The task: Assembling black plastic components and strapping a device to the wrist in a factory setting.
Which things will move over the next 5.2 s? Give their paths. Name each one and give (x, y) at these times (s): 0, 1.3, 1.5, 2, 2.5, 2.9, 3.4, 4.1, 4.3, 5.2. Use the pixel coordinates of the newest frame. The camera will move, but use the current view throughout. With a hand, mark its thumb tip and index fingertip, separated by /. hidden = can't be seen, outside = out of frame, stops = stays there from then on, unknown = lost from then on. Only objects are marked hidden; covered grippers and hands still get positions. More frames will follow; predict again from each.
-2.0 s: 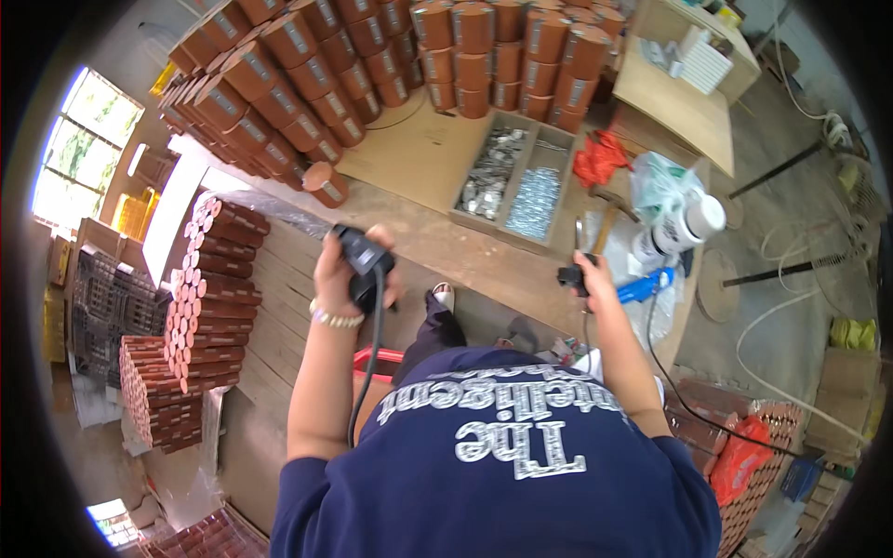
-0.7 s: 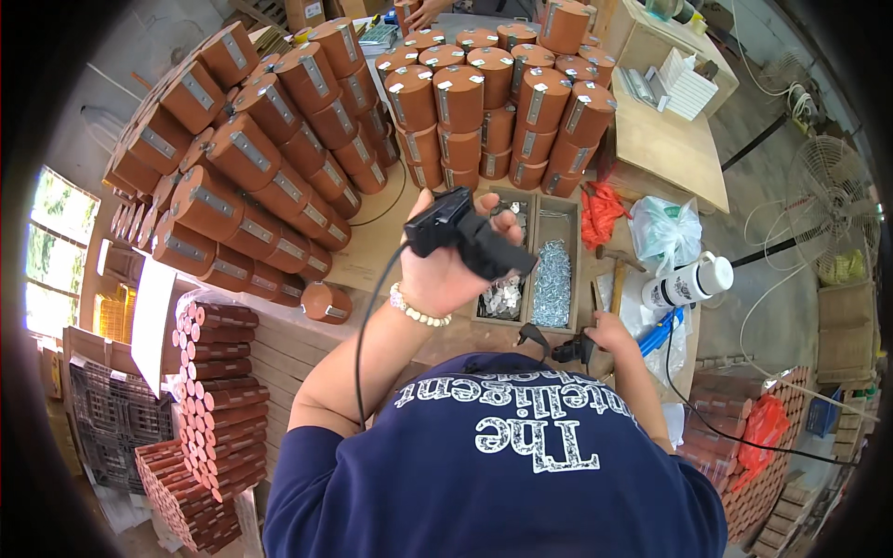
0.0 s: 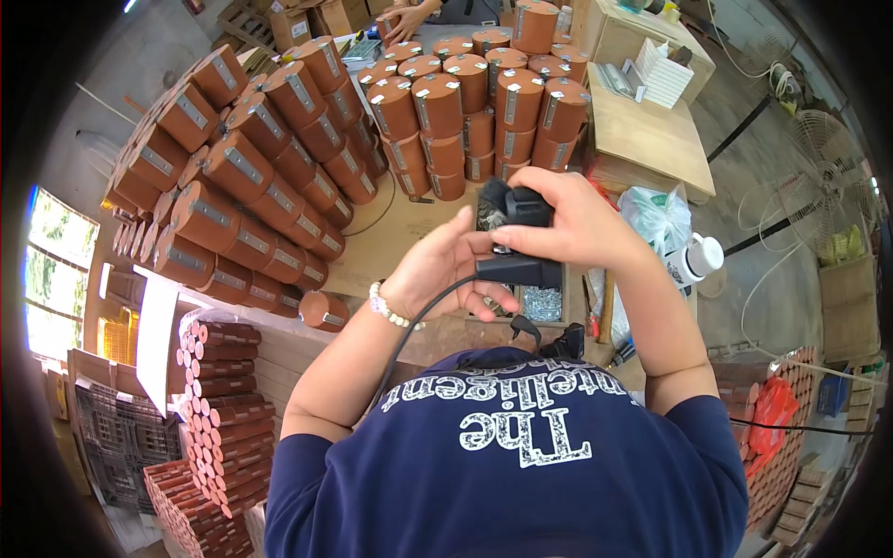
black wrist device with strap and cable: (518, 240) (500, 254) (506, 276) (472, 236) (463, 251) (440, 249) (486, 276) (509, 332) (514, 342) (513, 349)
left hand: (470, 211)/(518, 253) (498, 284)/(488, 214) (463, 256)/(502, 236) (484, 264)/(456, 207) (490, 288)/(452, 228) (469, 285)/(417, 227) (500, 305)/(481, 255) (509, 367)/(501, 330) (512, 378)/(501, 342) (501, 382)/(500, 349)
right hand: (504, 239)/(517, 203) (525, 275)/(510, 231) (533, 274)/(509, 239) (524, 259)/(537, 241) (507, 261)/(509, 246) (521, 268)/(520, 268) (526, 298)/(527, 256) (515, 357)/(510, 321) (517, 365)/(512, 327) (515, 372)/(524, 337)

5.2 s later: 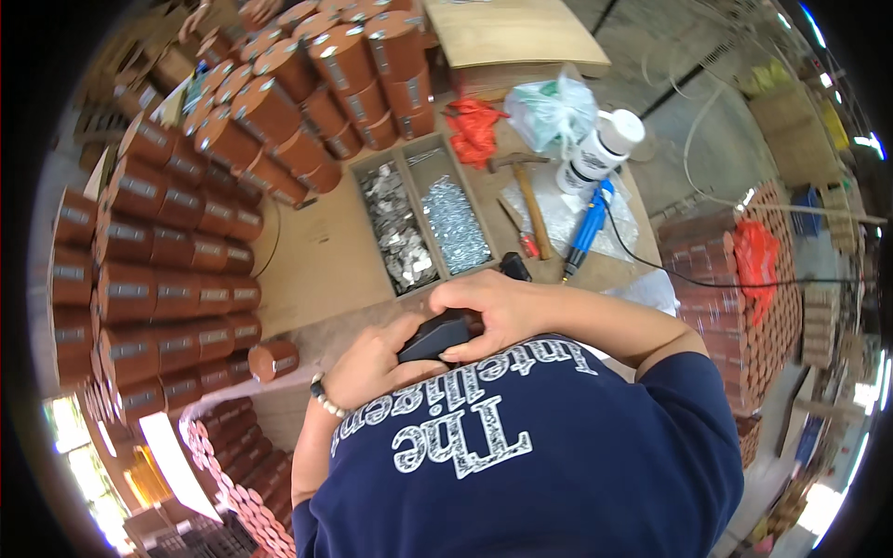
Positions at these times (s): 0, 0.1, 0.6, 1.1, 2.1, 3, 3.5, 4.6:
black wrist device with strap and cable: (437, 338) (425, 327) (437, 323) (419, 306) (375, 326) (380, 317) stops
black wrist device with strap and cable: (515, 266) (515, 266) (515, 266) (517, 276) (527, 267) (465, 281) (470, 321) (488, 342)
left hand: (444, 371)/(431, 335) (438, 362)/(426, 320) (443, 351)/(427, 325) (410, 330)/(404, 302) (370, 343)/(371, 332) (483, 310)/(457, 255) (491, 345)/(472, 296) (480, 360)/(477, 323)
right hand: (453, 356)/(447, 314) (445, 346)/(438, 307) (443, 342)/(440, 317) (527, 271)/(517, 254) (527, 265)/(528, 243) (474, 303)/(459, 256) (501, 334)/(485, 298) (503, 355)/(499, 328)

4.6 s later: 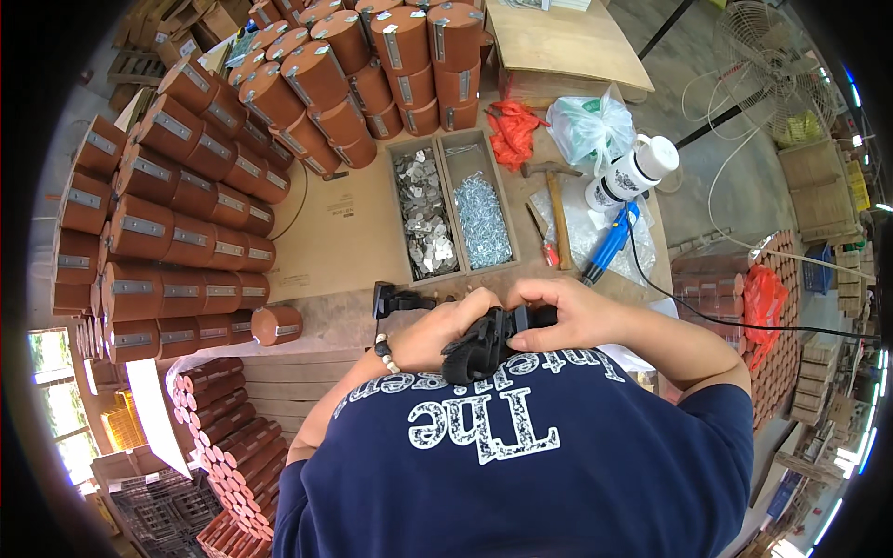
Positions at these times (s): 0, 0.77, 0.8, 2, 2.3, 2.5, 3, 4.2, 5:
black wrist device with strap and cable: (498, 338) (456, 342) (461, 337) (552, 228) (538, 235) (542, 225) (538, 243) (541, 254) (549, 253)
left hand: (492, 352)/(494, 314) (493, 354)/(483, 312) (496, 349)/(484, 308) (476, 290)/(481, 274) (387, 305)/(396, 296) (384, 320)/(393, 313) (392, 322)/(400, 315) (376, 335)/(381, 327) (458, 344)/(457, 338)
right hand: (516, 349)/(515, 323) (563, 292)/(574, 279) (556, 305)/(567, 291) (560, 262)/(565, 265) (552, 258)/(554, 266) (554, 248)/(554, 258) (554, 263)/(558, 265) (573, 296)/(576, 298) (582, 398)/(572, 390)

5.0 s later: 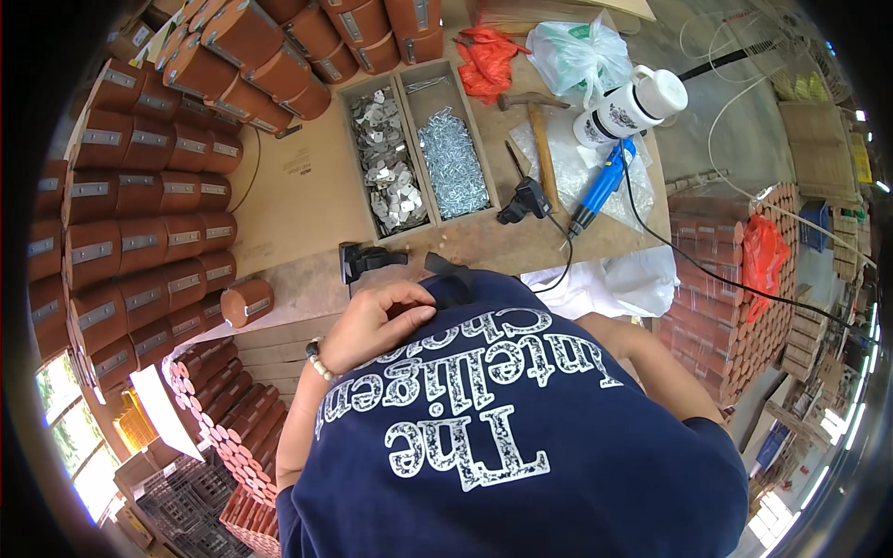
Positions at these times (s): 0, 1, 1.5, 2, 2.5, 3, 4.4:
black oblong device with mount: hidden (508, 234) (491, 201) (496, 189) (673, 150) hidden (497, 51)
left hand: (429, 315)/(429, 306) (505, 255)/(526, 201) (475, 220)/(480, 186) (466, 194)/(471, 168) (453, 212)/(447, 171) (378, 249)/(376, 238) (390, 278)/(389, 268)
right hand: (573, 359)/(562, 348) (512, 191)/(480, 205) (502, 212)/(480, 165) (495, 199)/(479, 159) (671, 129)/(670, 139) (632, 111)/(635, 112) (506, 71)/(515, 53)

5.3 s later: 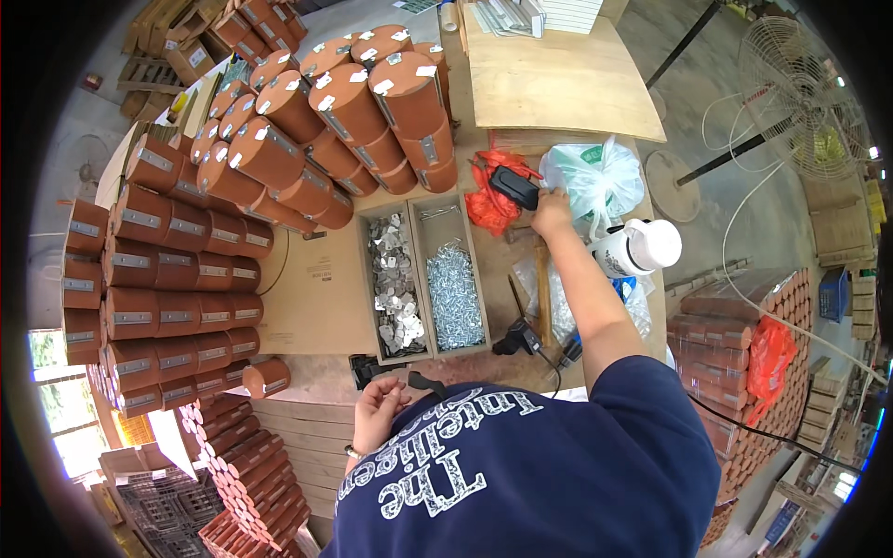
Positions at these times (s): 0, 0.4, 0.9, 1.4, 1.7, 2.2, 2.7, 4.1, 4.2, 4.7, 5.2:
black wrist device with strap and cable: (368, 368) (368, 368) (368, 368) (368, 368) (368, 368) (366, 367) (261, 429) (232, 451) (229, 456) (224, 438) (240, 449)
black wrist device with strap and cable: (518, 338) (518, 338) (518, 338) (514, 338) (502, 353) (437, 445) stops
black oblong device with mount: (515, 187) (511, 206) stops
left hand: (396, 390)/(396, 381) (386, 396)/(386, 385) (328, 399)/(330, 388) (338, 395)/(341, 385) (358, 391)/(344, 371) (374, 371)/(350, 347) (286, 422)/(258, 396) (263, 419)/(214, 396) (264, 415)/(217, 398) (266, 376)/(239, 366) (275, 391)/(248, 379)
right hand: (540, 215)/(545, 197) (566, 207)/(562, 198) (542, 350)/(539, 340) (539, 352)/(550, 332) (519, 348)/(525, 328) (437, 358)/(433, 342) (313, 403)/(311, 388) (302, 417)/(299, 395) (288, 425)/(294, 405) (295, 458)/(312, 454) (303, 420)/(270, 402)

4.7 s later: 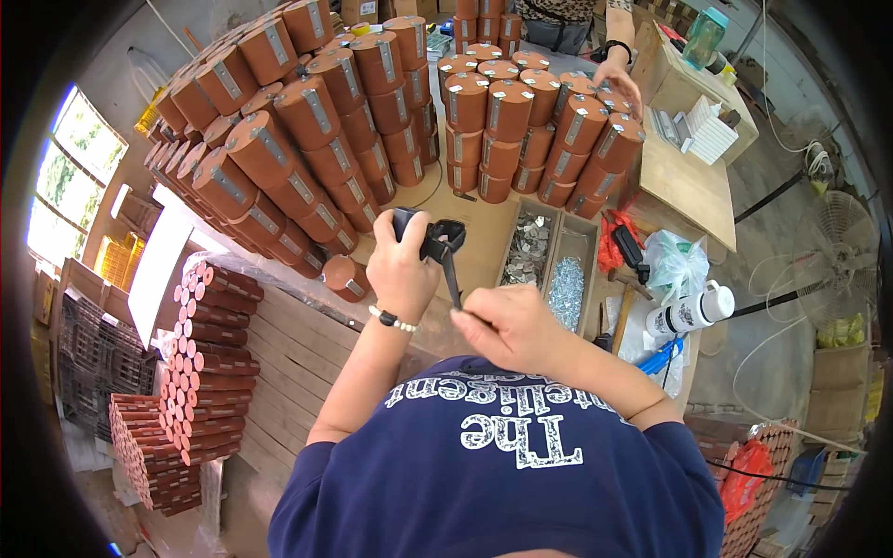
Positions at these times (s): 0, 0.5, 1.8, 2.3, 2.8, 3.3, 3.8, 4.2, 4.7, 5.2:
black wrist device with strap and cable: (427, 236) (448, 252) (427, 264) (422, 232) (388, 249) (449, 250) (415, 226) (387, 261) (427, 237) (445, 255)
left hand: (430, 246)/(425, 217) (472, 247)/(457, 222) (421, 271)/(431, 273) (462, 269)/(489, 221) (469, 169)/(440, 123) (594, 261)/(605, 241) (553, 205)/(551, 195) (662, 239)/(677, 241) (593, 226)/(595, 220) (577, 264)/(571, 263)
right hand: (463, 309)/(480, 314) (482, 285)/(481, 245) (456, 319)/(463, 309) (463, 305)/(463, 293) (442, 353)/(440, 344) (486, 346)/(464, 325) (451, 325)/(437, 305) (485, 291)/(468, 255) (497, 344)/(477, 315) (488, 292)/(470, 240)

